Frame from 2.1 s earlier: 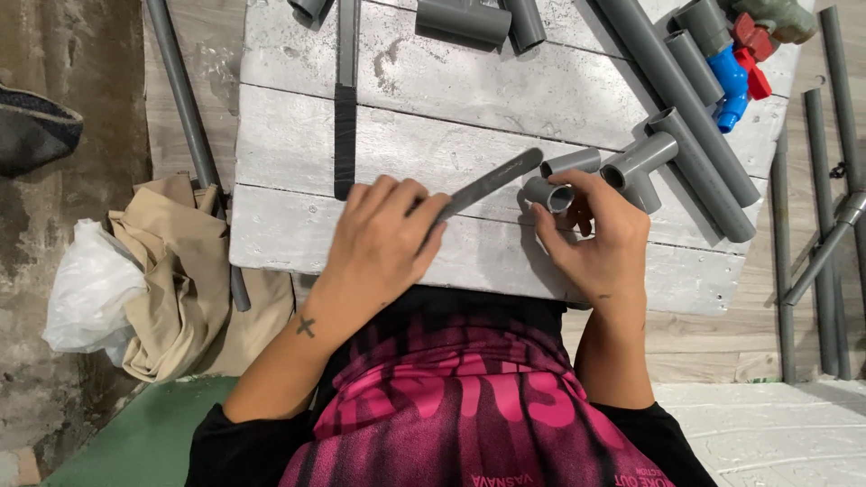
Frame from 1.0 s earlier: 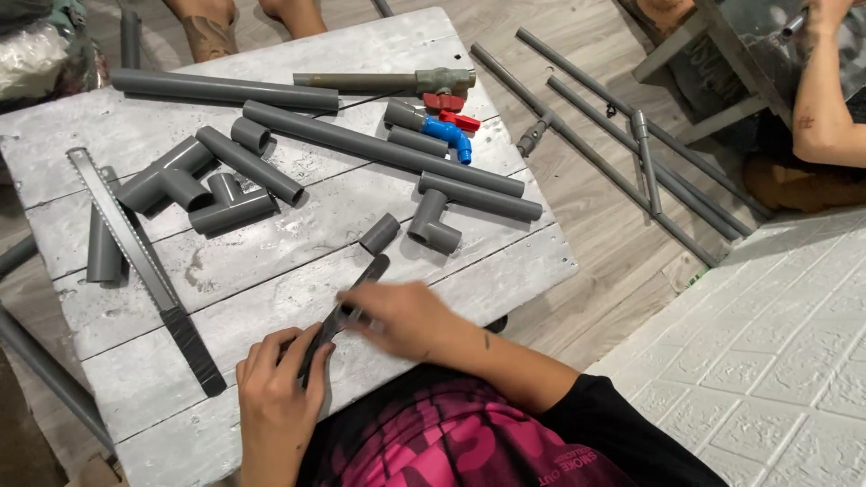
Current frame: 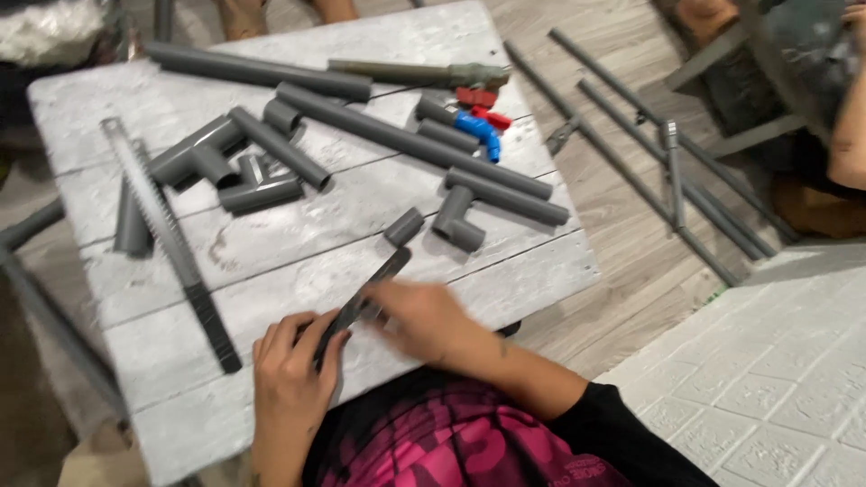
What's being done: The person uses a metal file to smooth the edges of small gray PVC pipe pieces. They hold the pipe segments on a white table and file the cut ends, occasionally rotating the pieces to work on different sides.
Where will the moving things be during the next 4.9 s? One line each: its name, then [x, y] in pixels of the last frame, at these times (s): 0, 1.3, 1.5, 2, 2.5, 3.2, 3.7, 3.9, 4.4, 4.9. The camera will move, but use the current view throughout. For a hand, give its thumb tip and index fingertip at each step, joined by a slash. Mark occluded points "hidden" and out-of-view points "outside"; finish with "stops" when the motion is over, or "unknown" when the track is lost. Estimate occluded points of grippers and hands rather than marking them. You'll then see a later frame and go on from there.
short gray PVC pipe piece: [372, 311] [366, 311] [398, 267] [389, 297] [366, 298] [373, 299] [364, 288] [396, 270] [368, 303] [384, 275]
right hand: [373, 322]/[362, 296] [361, 325]/[352, 299] [392, 280]/[387, 255] [382, 314]/[372, 286] [361, 316]/[353, 289] [367, 319]/[357, 292] [362, 308]/[351, 282] [392, 287]/[383, 262] [373, 316]/[353, 295] [384, 293]/[366, 266]

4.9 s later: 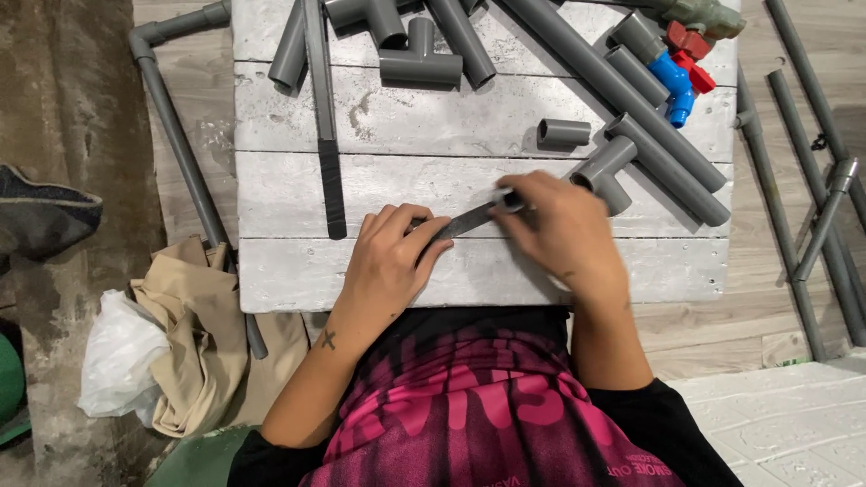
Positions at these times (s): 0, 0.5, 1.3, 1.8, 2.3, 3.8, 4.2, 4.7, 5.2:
short gray PVC pipe piece: [511, 202] [537, 203] [531, 210] [538, 202] [504, 217] [531, 196] [534, 192] [523, 199] [467, 225]
right hand: [502, 220]/[497, 185] [521, 219]/[524, 191] [514, 227]/[519, 197] [531, 217]/[529, 188] [496, 232]/[490, 201] [520, 213]/[521, 185] [514, 205]/[523, 180] [499, 207]/[514, 186] [461, 238]/[464, 211]

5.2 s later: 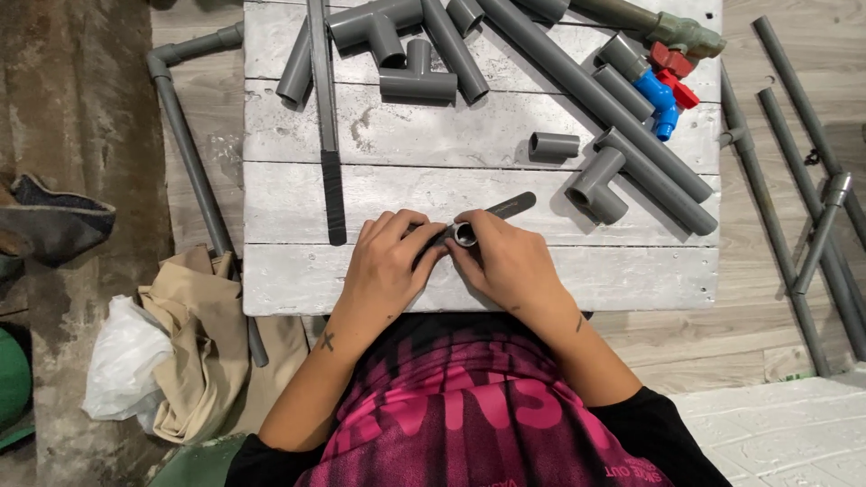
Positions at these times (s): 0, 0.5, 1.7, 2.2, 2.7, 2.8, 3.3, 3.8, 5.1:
short gray PVC pipe piece: [464, 234] [470, 235] [494, 217] [534, 203] [518, 210] [531, 204] [519, 200] [473, 221] [498, 198]
right hand: [459, 246]/[461, 221] [463, 253]/[463, 221] [478, 229]/[486, 204] [511, 216]/[527, 192] [499, 224]/[508, 195] [508, 216]/[525, 192] [496, 211]/[520, 190] [456, 236]/[470, 210] [476, 210]/[493, 189]

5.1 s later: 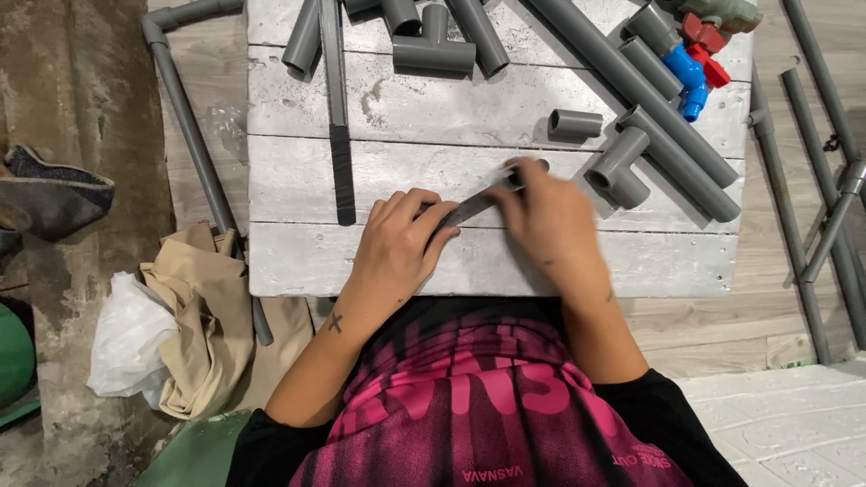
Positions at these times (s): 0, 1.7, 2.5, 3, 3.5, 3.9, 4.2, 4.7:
small flat dark metal file: [479, 202] [482, 210] [482, 210] [482, 210] [482, 210] [484, 224] [482, 219] [481, 206]
short gray PVC pipe piece: [513, 179] [525, 216] [513, 199] [512, 194] [523, 198] [526, 223] [527, 222] [504, 218]
right hand: [490, 191]/[508, 169] [534, 223]/[539, 198] [517, 213]/[528, 185] [508, 207]/[517, 182] [518, 211]/[516, 192] [529, 228]/[535, 209] [529, 229]/[542, 210] [493, 232]/[525, 201]

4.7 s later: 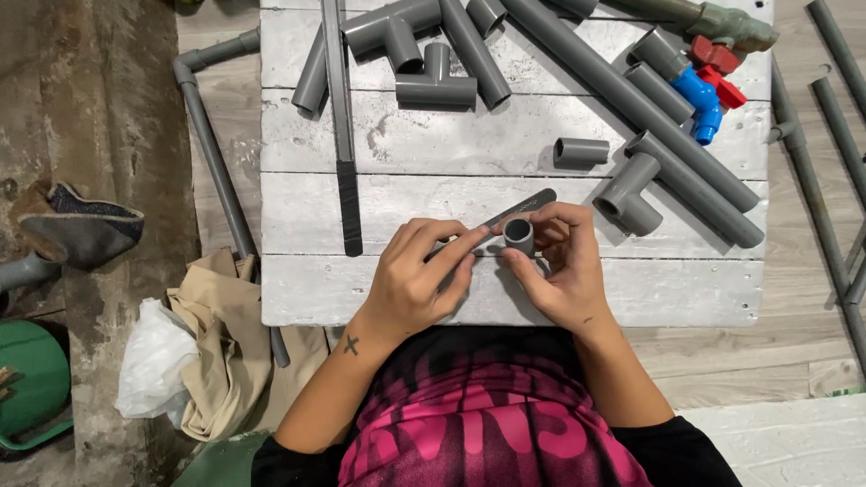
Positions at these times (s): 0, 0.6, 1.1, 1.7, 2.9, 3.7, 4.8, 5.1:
short gray PVC pipe piece: [518, 235] [497, 243] [499, 245] [500, 245] [502, 247] [501, 252] [505, 252] [546, 233]
left hand: [471, 249]/[488, 227] [485, 250]/[493, 243] [485, 253]/[483, 253] [481, 249]/[482, 250] [480, 250]/[483, 248] [481, 255]/[486, 260] [482, 256]/[479, 260] [480, 245]/[481, 240]
right hand: [507, 249]/[538, 219] [485, 254]/[503, 236] [487, 252]/[501, 242] [487, 253]/[501, 239] [488, 255]/[503, 240] [489, 257]/[502, 242] [493, 256]/[509, 238] [521, 234]/[535, 213]

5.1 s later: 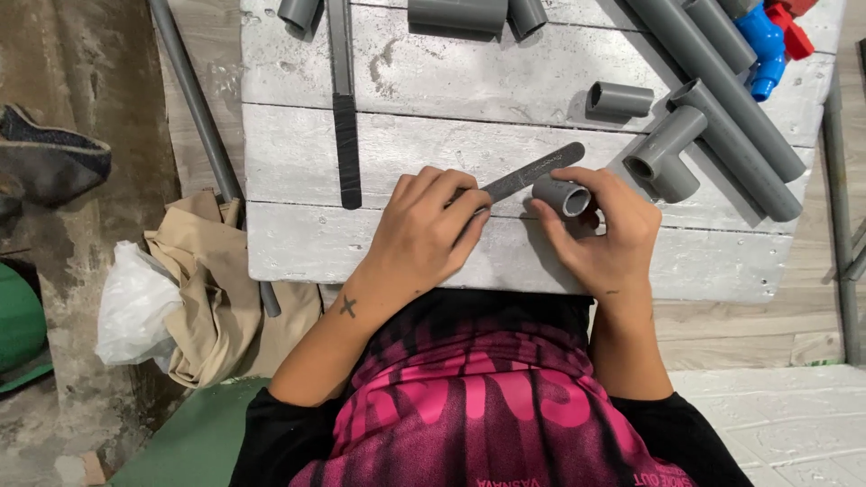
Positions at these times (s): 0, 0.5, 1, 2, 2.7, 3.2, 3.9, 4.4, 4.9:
short gray PVC pipe piece: [560, 196] [542, 179] [549, 175] [542, 182] [535, 188] [536, 184] [575, 145] [555, 170] [527, 179]
left hand: [484, 208]/[486, 202] [488, 213]/[486, 217] [487, 214]/[485, 220] [488, 210]/[478, 222] [485, 211]/[472, 221] stops
right hand: [532, 196]/[550, 173] [515, 194]/[535, 164] [512, 189]/[536, 167] [521, 187]/[543, 160] [506, 195]/[528, 173] [509, 195]/[531, 170] [535, 167]/[564, 157] [545, 174]/[573, 153] [524, 179]/[550, 164]

